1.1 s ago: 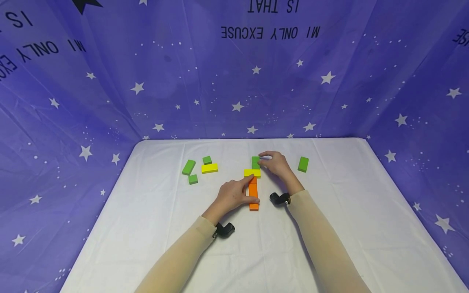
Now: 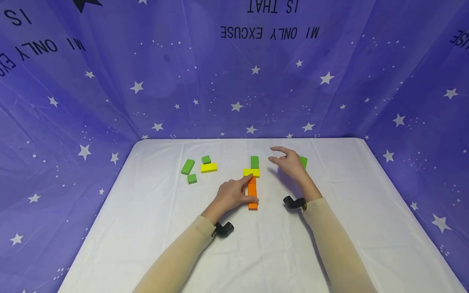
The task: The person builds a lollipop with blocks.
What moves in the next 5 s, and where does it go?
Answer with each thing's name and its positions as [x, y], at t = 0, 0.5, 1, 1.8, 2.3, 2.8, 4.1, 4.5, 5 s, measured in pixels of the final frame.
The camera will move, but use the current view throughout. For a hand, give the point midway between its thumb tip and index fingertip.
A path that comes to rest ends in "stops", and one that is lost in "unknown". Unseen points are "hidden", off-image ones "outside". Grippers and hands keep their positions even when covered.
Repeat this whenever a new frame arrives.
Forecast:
green rectangular block: [303, 162] [303, 162] [303, 162] [302, 164] [302, 163] [297, 163] [273, 163] [269, 163] [266, 164]
right hand: [269, 153] [278, 154] [296, 152] [303, 163] [304, 165] [300, 163] [274, 163] [270, 163] [267, 164]

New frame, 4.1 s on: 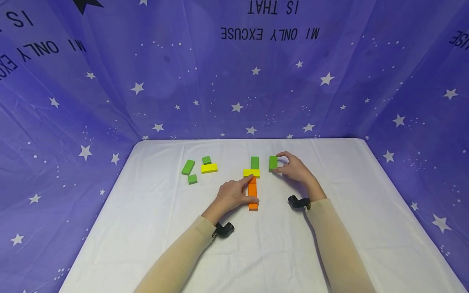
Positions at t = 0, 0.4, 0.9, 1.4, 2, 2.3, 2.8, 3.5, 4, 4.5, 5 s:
green rectangular block: [273, 164] [269, 163] [266, 164] stops
right hand: [274, 163] [270, 163] [267, 164] [265, 164] [264, 164] [263, 164] [263, 163] [257, 172] [255, 177] stops

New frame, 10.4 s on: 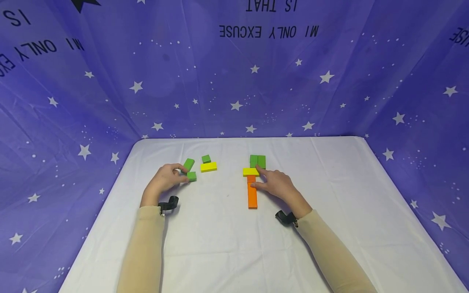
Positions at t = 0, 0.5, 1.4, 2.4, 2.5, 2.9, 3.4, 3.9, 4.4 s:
small green square block: [191, 176] [206, 167] [234, 163] [244, 165] stops
left hand: [187, 177] [201, 167] [230, 163] [239, 165] stops

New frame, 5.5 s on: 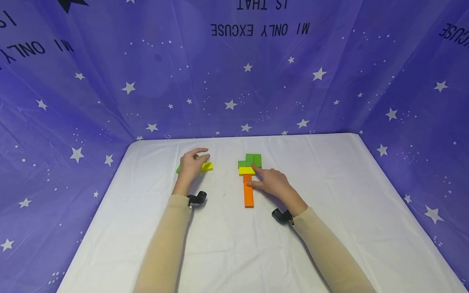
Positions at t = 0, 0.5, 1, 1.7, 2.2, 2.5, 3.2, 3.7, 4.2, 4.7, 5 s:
small green square block: [202, 159] [202, 159] [202, 159] [202, 156] [217, 152] [225, 154] [236, 156] [239, 157] stops
left hand: [207, 153] [199, 156] [197, 157] [198, 156] [214, 153] [221, 154] [234, 156] [237, 156] [237, 158] [238, 161] [238, 163]

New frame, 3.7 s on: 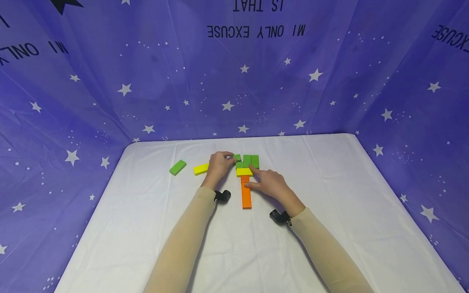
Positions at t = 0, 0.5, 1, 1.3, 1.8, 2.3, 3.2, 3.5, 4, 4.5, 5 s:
left hand: [234, 158] [234, 160] [235, 162] [235, 164] [235, 165] [235, 166] [235, 166] [233, 165] [208, 161] [184, 161] [172, 166]

